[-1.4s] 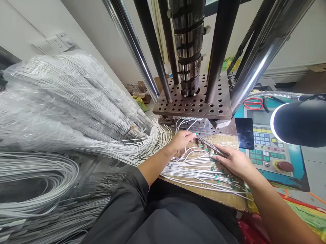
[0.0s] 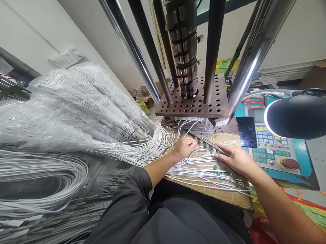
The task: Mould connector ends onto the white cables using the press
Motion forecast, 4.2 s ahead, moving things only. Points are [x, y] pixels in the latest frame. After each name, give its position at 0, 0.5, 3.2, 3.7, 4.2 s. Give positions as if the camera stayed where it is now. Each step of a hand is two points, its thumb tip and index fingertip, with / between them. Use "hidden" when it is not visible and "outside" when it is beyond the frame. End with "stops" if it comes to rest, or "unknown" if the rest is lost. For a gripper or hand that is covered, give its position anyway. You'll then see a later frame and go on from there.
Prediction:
right hand: [216, 154]/[215, 144] [216, 154]/[215, 145] [191, 116]/[187, 118] [304, 204]/outside [316, 189]/[311, 178]

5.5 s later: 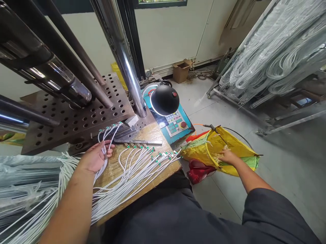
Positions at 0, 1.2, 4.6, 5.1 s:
white cable bunch with connector ends: [104, 144] [106, 141] [93, 164] [49, 167]
left hand: [107, 144]/[110, 142] [107, 144]/[111, 142] [90, 172]/[102, 172] [48, 173]/[64, 173]
right hand: [221, 152]/[218, 150] [219, 147]/[220, 145] [154, 131]/[156, 129] [147, 132]/[150, 130]

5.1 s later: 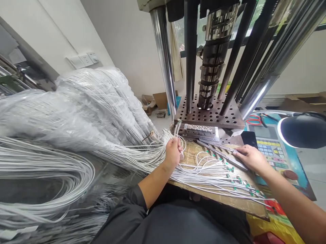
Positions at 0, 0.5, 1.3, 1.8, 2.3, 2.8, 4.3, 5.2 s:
white cable bunch with connector ends: [177, 134] [175, 142] hidden hidden hidden hidden hidden hidden
white cable bunch with connector ends: [204, 159] [204, 159] [207, 160] [208, 162] [215, 161] [212, 160] [214, 159] [212, 161]
metal connector holder bar: [222, 155] [217, 152] [222, 154] [224, 155] [216, 152] [216, 152] [218, 152] [222, 153]
left hand: [177, 136]/[178, 141] [176, 131]/[175, 126] [209, 154]/[207, 150] [215, 158]/[209, 151] [220, 167]/[215, 167] [221, 171]/[217, 171] [222, 165]/[217, 166] [214, 157]/[210, 152]
right hand: [234, 152]/[235, 153] [232, 164]/[228, 160] [228, 164]/[225, 157] [230, 165]/[226, 158] [227, 168]/[224, 168] [230, 169]/[226, 168] [227, 163]/[228, 163] [227, 163]/[223, 156]

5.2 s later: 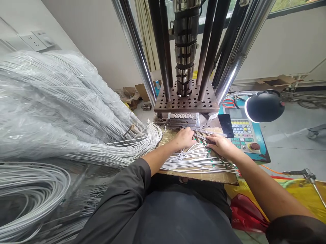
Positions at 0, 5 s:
white cable bunch with connector ends: [195, 145] [174, 136]
right hand: [207, 144]/[204, 139] [189, 121]/[184, 117]

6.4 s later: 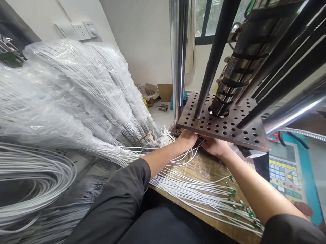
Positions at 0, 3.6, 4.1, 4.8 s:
white cable bunch with connector ends: hidden [212, 184] [217, 181] [228, 185]
left hand: [195, 137]/[198, 139] [150, 198]/[148, 186] [209, 187]/[210, 184] [242, 200]/[229, 188]
right hand: [204, 143]/[196, 134] [233, 242]/[249, 228] [264, 229]/[268, 220] [253, 213]/[251, 198]

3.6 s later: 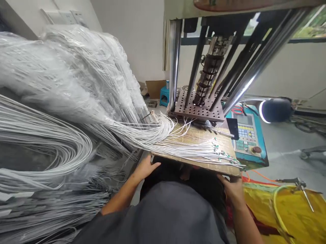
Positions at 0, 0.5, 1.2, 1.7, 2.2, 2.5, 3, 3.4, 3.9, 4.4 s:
metal connector holder bar: [220, 134] [220, 134] [220, 134] [212, 132] [207, 132] [209, 134] [206, 134] [207, 134] [208, 134] [213, 137]
white cable bunch with connector ends: [204, 146] [207, 144] [214, 140] [211, 140] [209, 140] [210, 142] [210, 143] [210, 143] [207, 138] [204, 136]
left hand: [159, 163]/[155, 157] [202, 146]/[202, 145] [223, 142]/[215, 140] [215, 140]/[210, 141] [211, 140]/[211, 142] [212, 143]/[211, 145] [213, 143]/[213, 145] [213, 142]/[212, 145] [213, 138]/[210, 140] [214, 136]/[209, 136]
right hand: [220, 175]/[229, 167] [236, 156]/[238, 151] [230, 152]/[228, 144] [223, 136]/[221, 137] [220, 139]/[215, 137] [220, 141]/[213, 135] [219, 142]/[212, 136] [220, 143]/[212, 136] [215, 143]/[212, 135] [215, 143]/[212, 135]

